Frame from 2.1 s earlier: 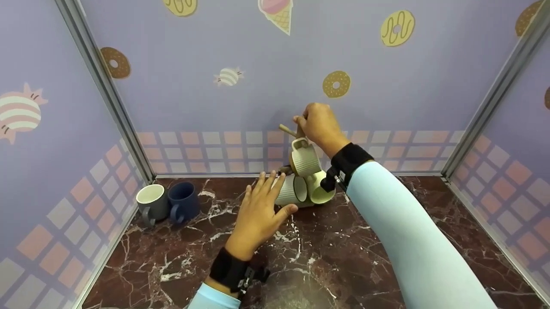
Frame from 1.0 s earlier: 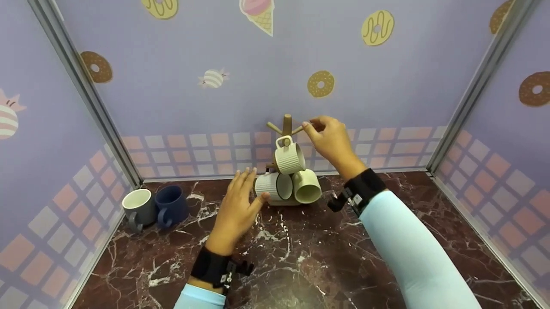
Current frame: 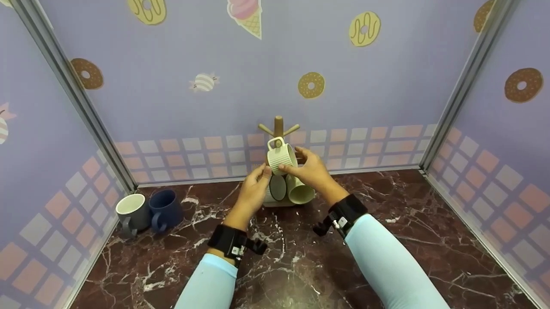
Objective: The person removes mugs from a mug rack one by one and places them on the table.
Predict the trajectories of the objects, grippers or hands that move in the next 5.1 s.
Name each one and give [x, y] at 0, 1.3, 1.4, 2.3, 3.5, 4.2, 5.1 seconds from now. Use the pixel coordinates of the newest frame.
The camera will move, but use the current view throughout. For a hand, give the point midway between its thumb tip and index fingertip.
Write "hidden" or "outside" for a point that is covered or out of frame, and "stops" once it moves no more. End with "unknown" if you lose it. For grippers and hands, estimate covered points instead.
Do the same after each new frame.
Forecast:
cream ribbed mug: [282, 159] [286, 169] [288, 173] [295, 190] [291, 213] [291, 216] [241, 188]
left hand: [265, 161] [268, 174] [269, 178] [274, 197] [268, 200] [271, 211] [227, 191]
right hand: [285, 153] [287, 164] [289, 168] [295, 185] [286, 209] [286, 214] [274, 202]

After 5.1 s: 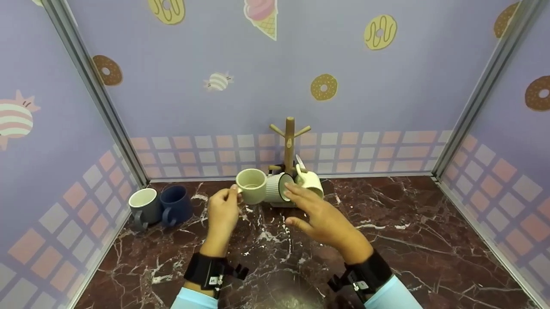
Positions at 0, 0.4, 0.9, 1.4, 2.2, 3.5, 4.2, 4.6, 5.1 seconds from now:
cream ribbed mug: [251, 186] [221, 191] [205, 202] stops
left hand: [236, 189] [209, 196] [197, 207] [194, 210] [187, 203] [273, 181] [283, 188] [280, 186] unknown
right hand: [283, 202] [266, 219] [257, 231] [255, 236] [260, 228] [312, 186] [314, 185] [309, 158] [295, 124]

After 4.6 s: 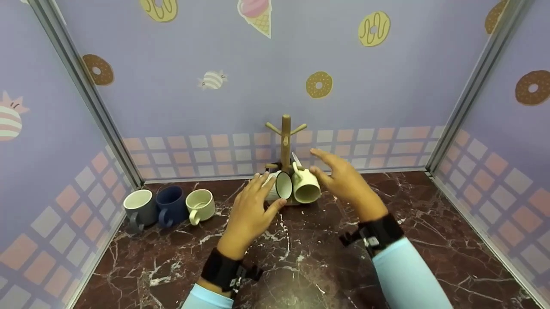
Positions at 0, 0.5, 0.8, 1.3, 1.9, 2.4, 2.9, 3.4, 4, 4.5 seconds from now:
pale yellow mug with ring handle: [306, 186] [306, 186] [305, 185] [304, 186] [303, 191] [294, 196] [286, 197] stops
purple mug with white inside: hidden hidden hidden hidden [302, 164] [306, 172] [304, 176] stops
white ribbed mug with black rim: [278, 186] [278, 186] [276, 185] [276, 185] [275, 183] [267, 178] stops
right hand: [306, 156] [291, 122] [280, 115] [280, 118] [282, 120] [282, 119] [280, 119] [288, 120] [313, 153] [301, 183]

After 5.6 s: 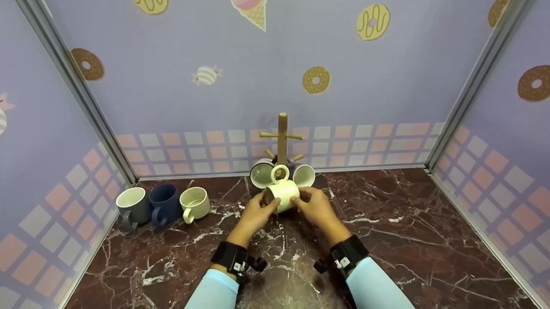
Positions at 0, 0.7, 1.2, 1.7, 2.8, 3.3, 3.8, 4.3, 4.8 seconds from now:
pale yellow mug with ring handle: [282, 195] [276, 195] [276, 192] [272, 203] [290, 203] [339, 183] [395, 177] [411, 183] [413, 182]
left hand: [270, 191] [270, 194] [272, 185] [272, 198] [288, 195] [305, 201] [329, 225] [337, 236] unknown
right hand: [290, 191] [286, 197] [289, 199] [306, 187] [312, 196] [360, 179] [409, 184] [422, 190] [424, 192]

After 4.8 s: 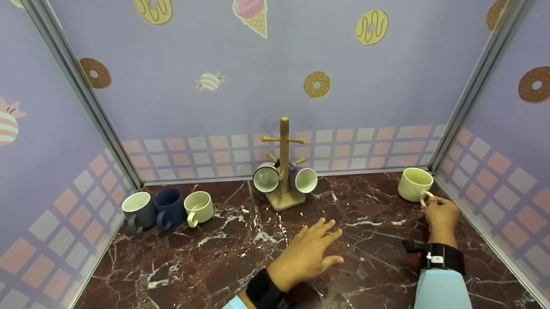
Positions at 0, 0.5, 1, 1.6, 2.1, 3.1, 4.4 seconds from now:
right hand: [427, 194] [435, 187] [391, 167] [342, 167] [320, 177] [313, 182] [284, 122]

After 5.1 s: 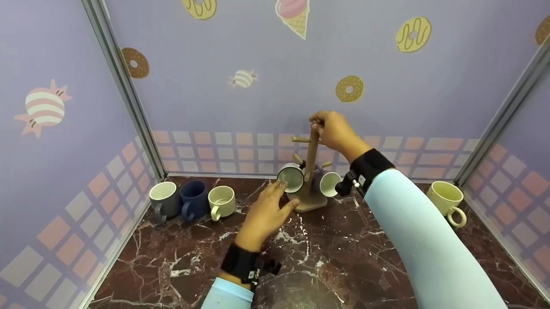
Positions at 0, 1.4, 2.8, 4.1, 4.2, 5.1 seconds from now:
purple mug with white inside: [328, 183] [308, 198] [308, 198] [304, 196] stops
white ribbed mug with black rim: [290, 178] [317, 173] stops
right hand: [308, 122] [304, 127] [350, 149] [316, 193] [315, 193] [315, 200]

